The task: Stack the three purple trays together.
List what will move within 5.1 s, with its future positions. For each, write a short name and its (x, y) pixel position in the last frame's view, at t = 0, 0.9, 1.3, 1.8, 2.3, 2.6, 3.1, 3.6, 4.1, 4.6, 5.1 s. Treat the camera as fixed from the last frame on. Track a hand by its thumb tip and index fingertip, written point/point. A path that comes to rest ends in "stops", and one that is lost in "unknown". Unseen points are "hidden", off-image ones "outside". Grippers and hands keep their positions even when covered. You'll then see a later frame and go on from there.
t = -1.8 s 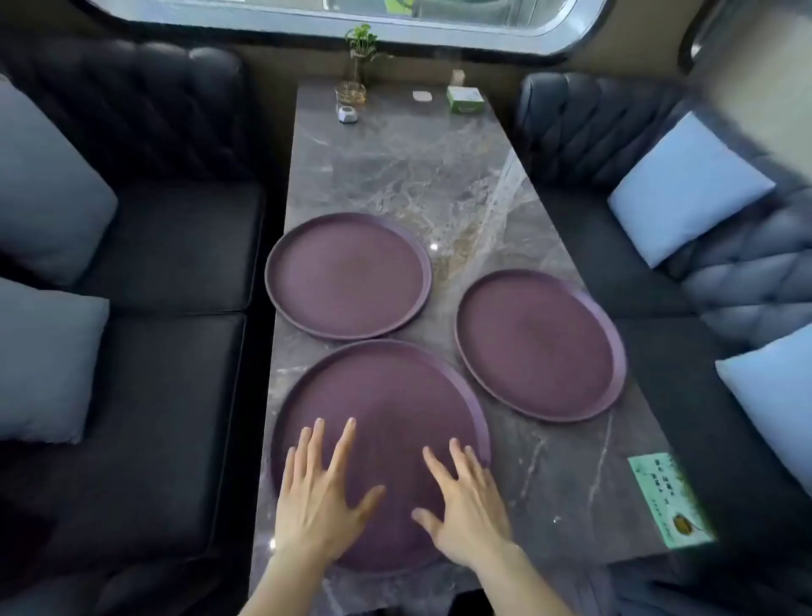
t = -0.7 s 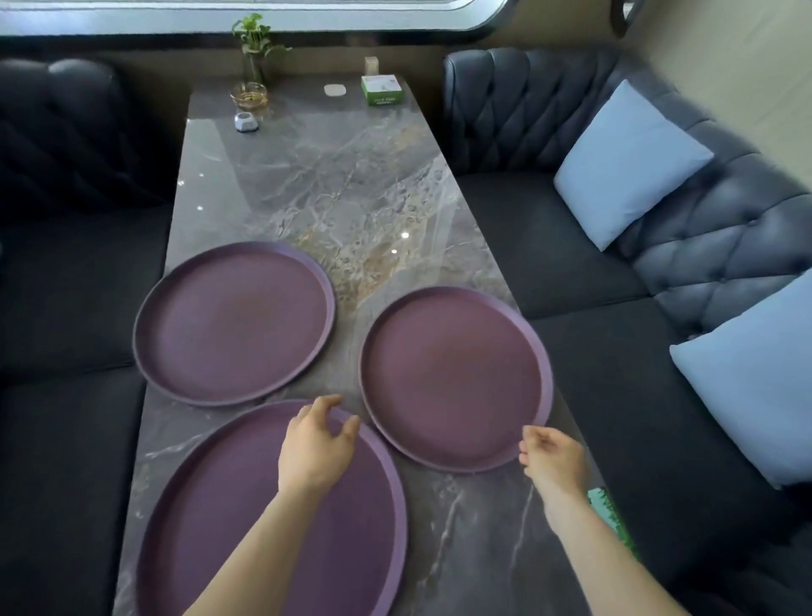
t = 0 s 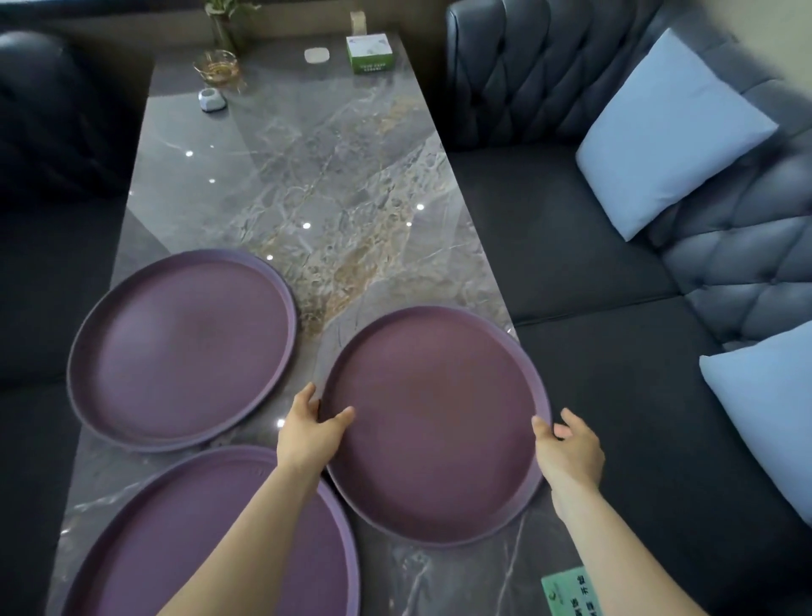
round purple tray: (435, 424) (271, 578) (278, 583) (292, 571) (299, 558) (299, 558) (299, 558) (299, 558) (299, 558) hidden hidden
round purple tray: (181, 349) (181, 349) (181, 349) (181, 349) (181, 349) (181, 349) (182, 351) (173, 389) (206, 575) outside outside
left hand: (352, 408)/(310, 383) outside/(42, 586) outside/(44, 598) outside/(54, 598) (39, 577)/(41, 555) (34, 459)/(29, 451) (81, 381)/(44, 386) (12, 440)/(0, 402) (23, 602)/(11, 565) outside outside/(40, 613)
right hand: (539, 419)/(564, 411) outside/(355, 597) outside/(352, 603) outside/(356, 604) (338, 569)/(363, 553) (309, 433)/(320, 429) (238, 315)/(291, 285) (276, 346)/(297, 336) (343, 558)/(346, 552) outside/(357, 603) outside/(355, 608)

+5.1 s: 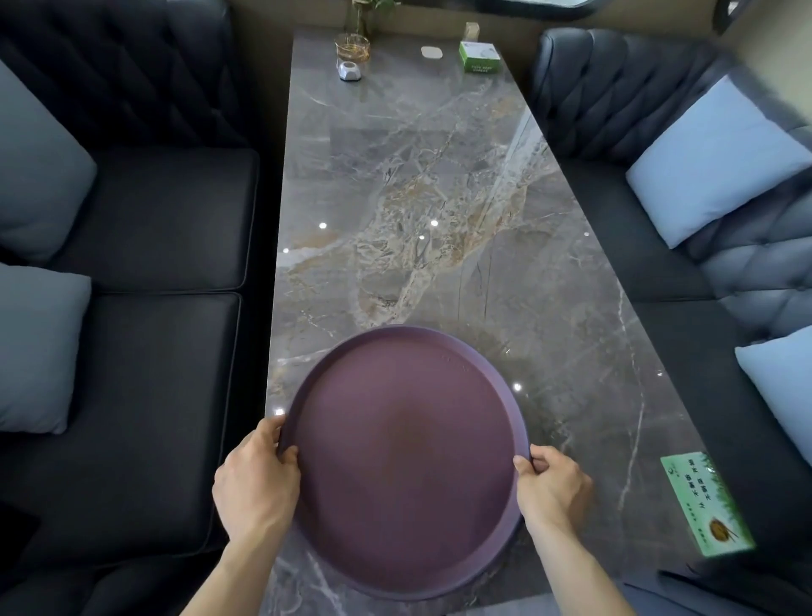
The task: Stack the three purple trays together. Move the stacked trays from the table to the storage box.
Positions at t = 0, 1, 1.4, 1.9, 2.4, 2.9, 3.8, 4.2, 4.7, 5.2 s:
round purple tray: (406, 460) (404, 460) (398, 457) (361, 303) (432, 115) outside hidden hidden hidden hidden
left hand: (292, 450)/(286, 419) (297, 448)/(279, 427) (302, 418)/(279, 421) (193, 250)/(147, 194) outside outside unknown
right hand: (521, 459)/(526, 454) (520, 460)/(525, 453) (505, 429)/(523, 421) (519, 242)/(558, 218) outside unknown

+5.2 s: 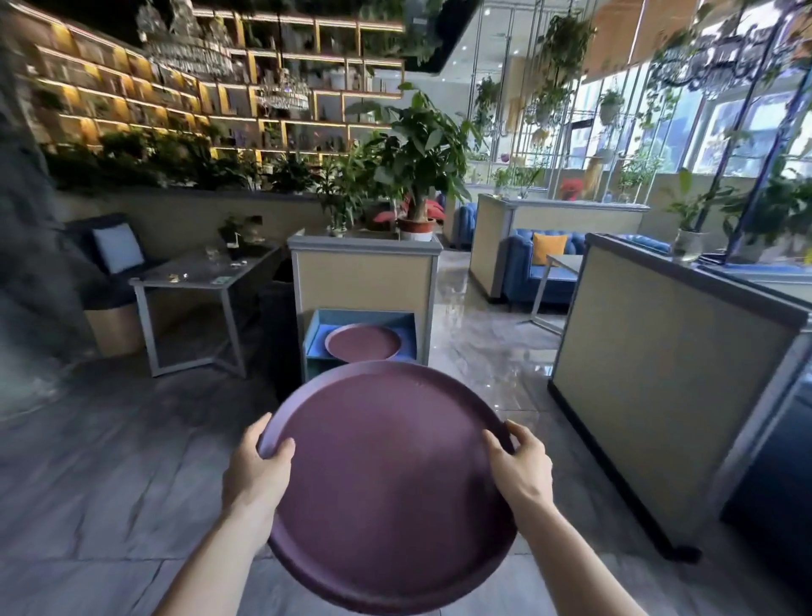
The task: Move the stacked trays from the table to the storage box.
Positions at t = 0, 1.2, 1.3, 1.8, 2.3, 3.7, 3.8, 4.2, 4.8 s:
round purple tray: (388, 485) (343, 338) (342, 333) (352, 315) (363, 327) (362, 341) stops
left hand: (287, 437)/(268, 414) (292, 317)/(284, 309) (294, 314)/(286, 306) (315, 303)/(303, 301) (329, 324)/(322, 326) (339, 336)/(329, 336) stops
right hand: (486, 433)/(504, 423) (390, 317)/(404, 317) (387, 314)/(400, 314) (388, 302)/(397, 303) (398, 317)/(401, 316) (398, 333)/(397, 331) stops

